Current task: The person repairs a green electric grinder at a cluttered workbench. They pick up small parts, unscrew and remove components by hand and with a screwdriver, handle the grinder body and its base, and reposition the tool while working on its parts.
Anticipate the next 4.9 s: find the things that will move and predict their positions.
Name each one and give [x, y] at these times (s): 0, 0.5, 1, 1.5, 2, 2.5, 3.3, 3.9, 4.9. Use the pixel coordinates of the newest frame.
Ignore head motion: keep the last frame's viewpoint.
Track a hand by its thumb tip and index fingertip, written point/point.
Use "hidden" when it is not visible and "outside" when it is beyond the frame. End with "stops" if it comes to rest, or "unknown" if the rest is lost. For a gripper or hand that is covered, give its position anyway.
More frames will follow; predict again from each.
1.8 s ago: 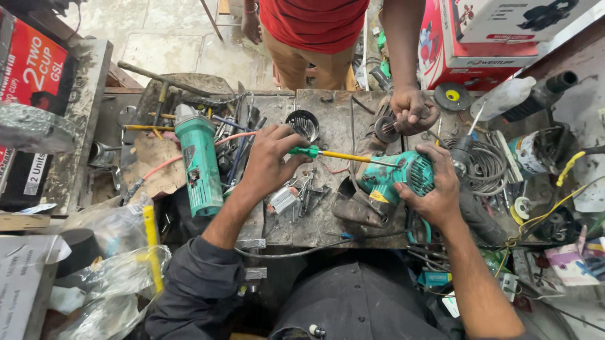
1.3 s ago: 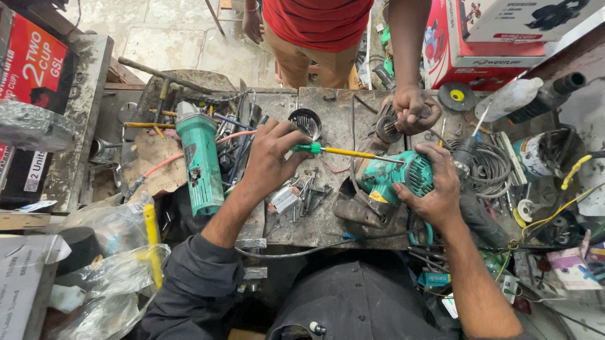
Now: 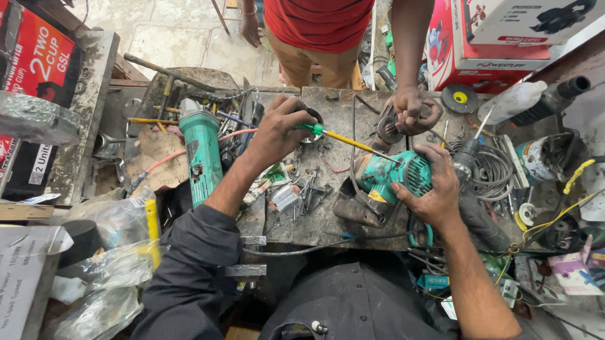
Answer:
teal electric grinder with round vented cap and metal base: [392, 179] [388, 180] [380, 177] [347, 187] [354, 184] [353, 180] [351, 180] [345, 180] [360, 177]
screwdriver with green handle and yellow shaft: [345, 140] [346, 136] [331, 135] [302, 148] [312, 144] [309, 143] [306, 142] [300, 143] [300, 177]
left hand: [310, 136]/[313, 123] [315, 132]/[318, 119] [295, 123]/[301, 105] [262, 113]/[270, 119] [272, 112]/[276, 118] [270, 108]/[268, 121] [262, 118]/[262, 126] [254, 124]/[251, 130] [345, 160]/[347, 152]
right hand: [392, 186]/[418, 148] [394, 183]/[416, 149] [383, 179]/[403, 147] [354, 185]/[364, 159] [359, 171]/[366, 157] [356, 167]/[363, 152] [356, 165]/[362, 153] [352, 160]/[359, 147] [388, 146]/[388, 140]

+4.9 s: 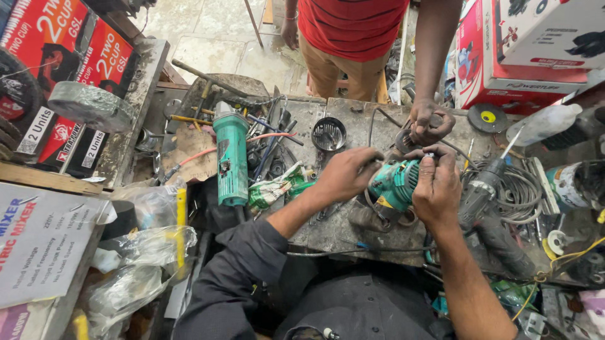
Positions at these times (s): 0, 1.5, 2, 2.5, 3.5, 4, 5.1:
teal electric grinder with round vented cap and metal base: [392, 187] [394, 187] [391, 192] [399, 184] [380, 182] [384, 184] [385, 176]
left hand: [377, 169]/[380, 160] [397, 149]/[394, 145] [332, 133]/[334, 125] [428, 168]/[424, 135] [402, 154]/[402, 146] [402, 156]/[404, 148] [404, 147]/[406, 140]
right hand: [427, 156]/[427, 150] [399, 164]/[414, 145] [403, 168]/[407, 156] [451, 154]/[436, 135] [505, 220]/[509, 215] [598, 231]/[595, 223] [543, 216]/[553, 213]

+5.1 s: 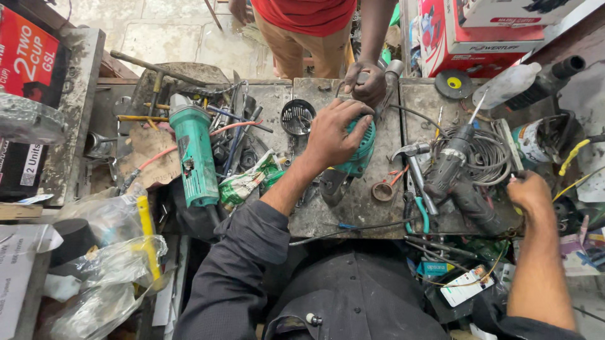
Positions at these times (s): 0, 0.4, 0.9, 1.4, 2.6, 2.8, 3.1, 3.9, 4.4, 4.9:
screwdriver with thick black handle: [516, 177] [536, 157] [420, 113] [398, 113] [386, 106] [390, 117] hidden hidden hidden hidden
left hand: [369, 121]/[369, 114] [369, 120]/[369, 114] [368, 116]/[367, 109] [365, 116]/[365, 110] [371, 112]/[368, 83] [387, 123]/[404, 88] [393, 113]/[389, 103] [387, 115]/[397, 95] [393, 109]/[385, 96] [402, 112]/[386, 95]
right hand: [504, 168]/[512, 163] [536, 176]/[521, 170] [402, 120]/[409, 110] [385, 119]/[396, 105] [382, 123]/[393, 93] [381, 126]/[384, 94] [373, 129]/[375, 108] [374, 131]/[378, 103] [371, 130]/[379, 115] [376, 127]/[375, 110]

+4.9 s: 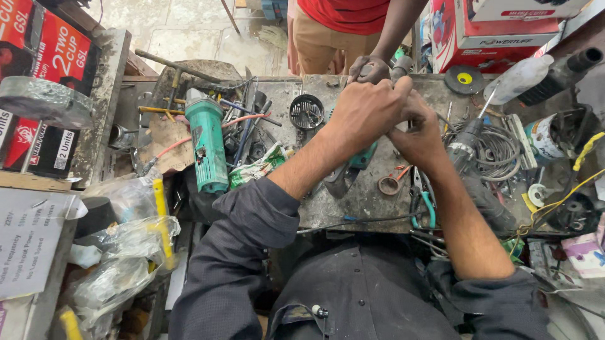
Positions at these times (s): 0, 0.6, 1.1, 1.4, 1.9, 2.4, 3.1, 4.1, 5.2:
left hand: [414, 108]/[398, 91] [393, 116]/[402, 96] [405, 97]/[401, 86] [401, 112]/[398, 94] [404, 110]/[403, 92] [404, 115]/[403, 92] [414, 109]/[397, 90] [383, 145]/[390, 131] [392, 140]/[377, 126]
right hand: [387, 124]/[387, 106] [386, 127]/[383, 106] [385, 127]/[386, 107] [382, 129]/[390, 94] [384, 124]/[393, 90] [385, 125]/[395, 79] [383, 128]/[386, 113] [376, 150]/[380, 133] [371, 152]/[384, 123]

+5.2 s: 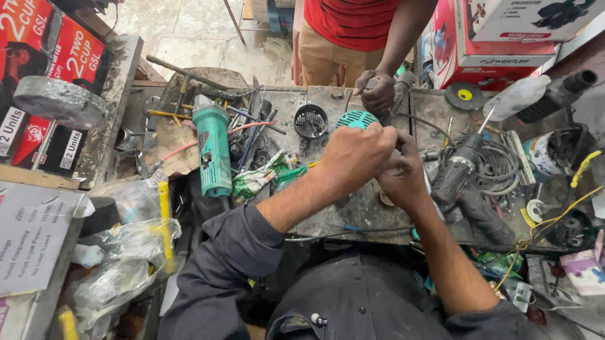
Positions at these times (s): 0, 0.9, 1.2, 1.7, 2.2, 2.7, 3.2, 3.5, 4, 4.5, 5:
left hand: [395, 153]/[381, 138] [397, 150]/[388, 133] [391, 146]/[392, 133] [390, 153]/[394, 131] [388, 153]/[396, 127] [387, 148]/[380, 130] [395, 152]/[380, 129] [396, 151]/[386, 131] [389, 150]/[384, 136] [387, 150]/[390, 132] [389, 150]/[396, 135]
right hand: [373, 163]/[387, 136] [381, 159]/[391, 130] [378, 163]/[396, 124] [383, 159]/[388, 122] [378, 159]/[382, 125] [370, 159]/[379, 124] [373, 160]/[379, 126] [375, 161]/[380, 141] [378, 158]/[385, 119] stops

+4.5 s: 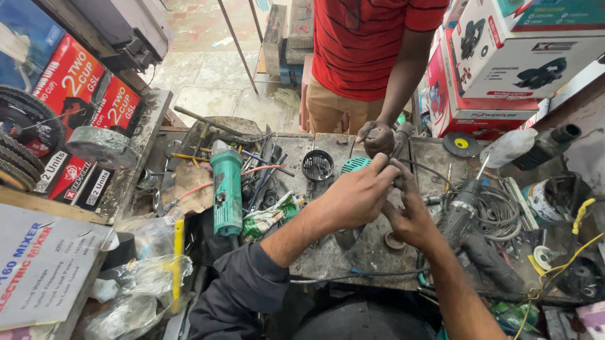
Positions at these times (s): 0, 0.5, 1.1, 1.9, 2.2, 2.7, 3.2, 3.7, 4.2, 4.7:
screwdriver with green handle and yellow shaft: [302, 212] [302, 212] [302, 212] [302, 212] [302, 212] [302, 212] [302, 212] [302, 212] [302, 212] [318, 220]
screwdriver with thick black handle: hidden hidden hidden [401, 182] [398, 181] [361, 179] [328, 177] [297, 175] [321, 219] [313, 236]
left hand: [390, 195]/[391, 178] [391, 194]/[397, 181] [399, 196]/[398, 179] [401, 199]/[403, 179] [402, 194]/[390, 173] [397, 201]/[385, 177] [404, 172]/[379, 164] [301, 148]/[289, 154] [336, 198]/[326, 193] [337, 201]/[340, 182]
right hand: [380, 204]/[390, 166] [379, 203]/[388, 168] [382, 208]/[388, 172] [387, 198]/[394, 162] [382, 204]/[392, 174] [387, 214]/[389, 198] [374, 215]/[381, 211] [422, 188]/[418, 183] [386, 181]/[383, 179] [410, 169]/[400, 173]

